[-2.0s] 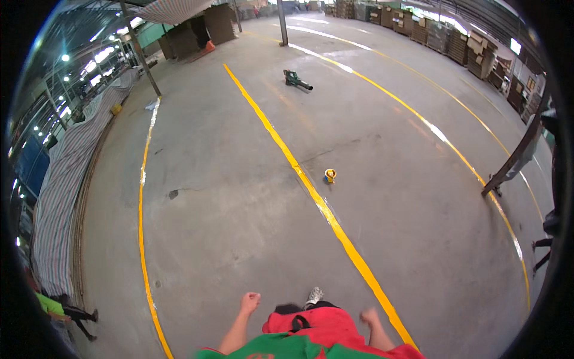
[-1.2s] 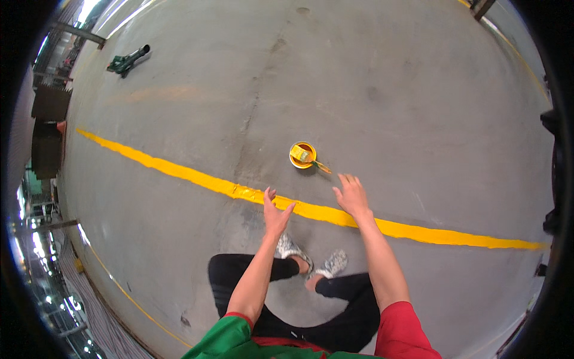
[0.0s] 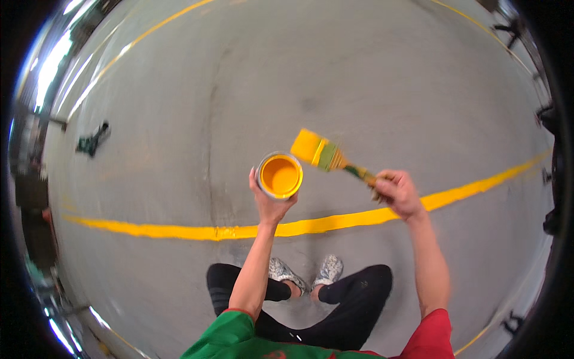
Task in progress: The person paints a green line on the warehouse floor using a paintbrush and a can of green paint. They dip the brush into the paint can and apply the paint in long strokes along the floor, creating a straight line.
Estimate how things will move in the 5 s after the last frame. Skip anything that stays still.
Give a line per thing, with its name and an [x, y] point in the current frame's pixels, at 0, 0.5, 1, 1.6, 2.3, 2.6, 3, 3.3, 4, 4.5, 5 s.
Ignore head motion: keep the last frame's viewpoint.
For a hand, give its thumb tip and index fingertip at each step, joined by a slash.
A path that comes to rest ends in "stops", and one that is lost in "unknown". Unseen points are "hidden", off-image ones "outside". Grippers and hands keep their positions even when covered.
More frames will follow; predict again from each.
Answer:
blue can of yellow paint: [280, 176] [507, 318] hidden hidden hidden hidden hidden hidden hidden hidden [504, 18]

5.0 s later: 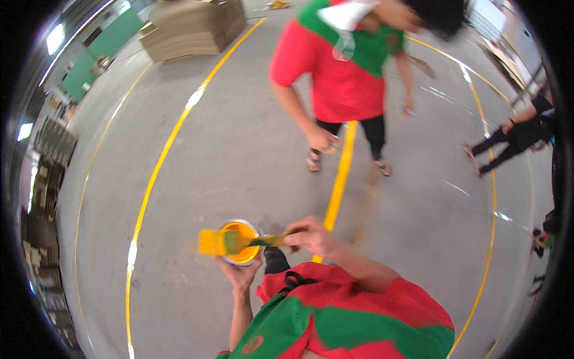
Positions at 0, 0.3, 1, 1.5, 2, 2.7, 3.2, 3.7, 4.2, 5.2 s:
blue can of yellow paint: [239, 243] [215, 223] [219, 207] [250, 175] [235, 101] outside outside outside outside outside
wide paintbrush with yellow bristles: [242, 241] [243, 219] [258, 210] [296, 205] [272, 115] outside outside outside outside outside
left hand: [260, 255]/[219, 240] [243, 240]/[198, 213] [246, 231]/[206, 187] [271, 198]/[245, 155] [258, 133]/[237, 97] outside outside outside outside outside
right hand: [286, 237]/[282, 242] [285, 233]/[279, 237] [298, 239]/[291, 241] [315, 238]/[311, 235] [289, 138]/[286, 139] outside outside outside outside outside

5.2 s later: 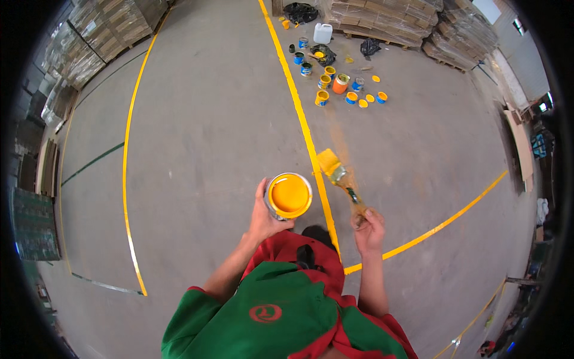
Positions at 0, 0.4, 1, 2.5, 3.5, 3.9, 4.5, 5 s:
blue can of yellow paint: [289, 196] [347, 75] [356, 61] [352, 96] [358, 97] stops
wide paintbrush with yellow bristles: [343, 181] [378, 92] [360, 73] hidden hidden hidden hidden hidden
left hand: [294, 220]/[264, 181] [343, 118]/[319, 88] [362, 86]/[349, 68] [353, 114]/[340, 103] [372, 132]/[370, 127] [377, 109]/[371, 102] [366, 110]/[360, 98] [363, 112]/[356, 100]
right hand: [370, 213]/[365, 212] [394, 104]/[391, 106] [365, 74]/[368, 77] [378, 113]/[380, 113] [379, 109]/[383, 101] [382, 104]/[378, 97] [381, 104]/[377, 101] [370, 110]/[366, 104]

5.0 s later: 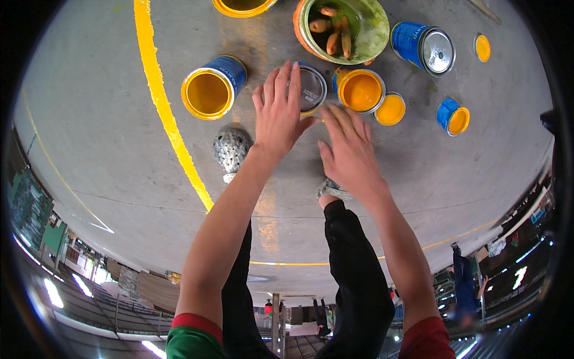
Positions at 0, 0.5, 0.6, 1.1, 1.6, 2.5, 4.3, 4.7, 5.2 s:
metal paint can lid with yellow underside: [306, 89] [297, 91] [297, 90] [309, 100] stops
left hand: [310, 120]/[300, 66] [300, 132]/[288, 75] [299, 136]/[291, 79] [294, 148]/[293, 93] [66, 320]/outside [23, 166]/[39, 163] unknown
right hand: [327, 146]/[328, 109] [310, 126]/[306, 87] [308, 128]/[305, 90] [295, 145]/[299, 95] [347, 261]/[349, 258] [82, 162]/[99, 157] unknown

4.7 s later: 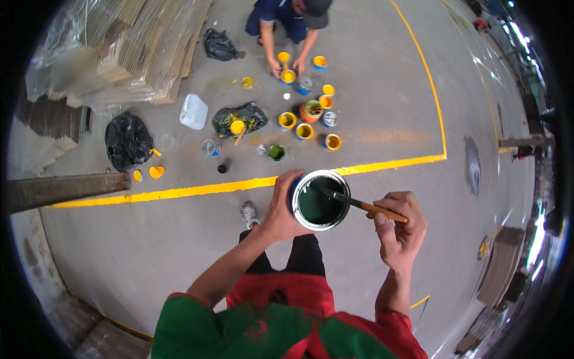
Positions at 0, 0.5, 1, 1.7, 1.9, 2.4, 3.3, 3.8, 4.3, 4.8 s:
blue can of dark green paint: [320, 200] [437, 234] [485, 211] [508, 162] [510, 143] [512, 112] [511, 82] [510, 71] [507, 62] [505, 53]
wooden-handled paintbrush with green bristles: [361, 205] [486, 261] [513, 216] [532, 164] [531, 145] [527, 113] [521, 84] [518, 72] [515, 64] [512, 54]
left hand: [321, 223]/[302, 172] [432, 257]/[451, 220] [480, 225]/[495, 196] [509, 171]/[513, 151] [512, 153]/[514, 135] [514, 117]/[514, 104] [513, 85]/[511, 75] [511, 74]/[510, 66] [508, 64]/[506, 56] [506, 55]/[504, 49]
right hand: [376, 215]/[377, 205] [488, 263]/[490, 256] [514, 216]/[514, 214] [531, 165]/[531, 164] [531, 145]/[530, 145] [528, 115]/[527, 115] [524, 86]/[523, 87] [520, 76]/[520, 74] [517, 69]/[517, 66] [514, 57]/[514, 56]

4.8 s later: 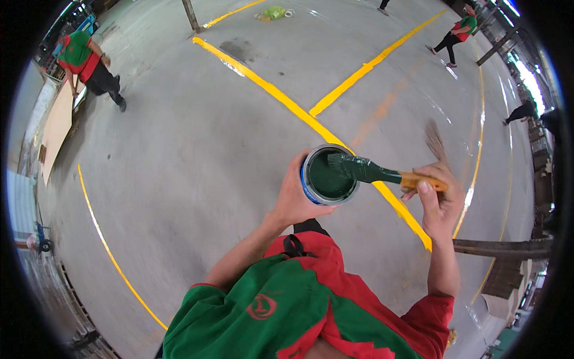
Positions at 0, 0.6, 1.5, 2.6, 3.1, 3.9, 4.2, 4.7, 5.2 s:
blue can of dark green paint: [329, 175] [321, 43] outside outside outside outside outside outside outside
wooden-handled paintbrush with green bristles: [386, 175] [363, 21] outside outside outside stops
left hand: [337, 203]/[312, 147] [328, 60]/[307, 31] outside outside outside outside unknown
right hand: [422, 177]/[415, 167] [380, 9]/[377, 15] outside outside outside stops

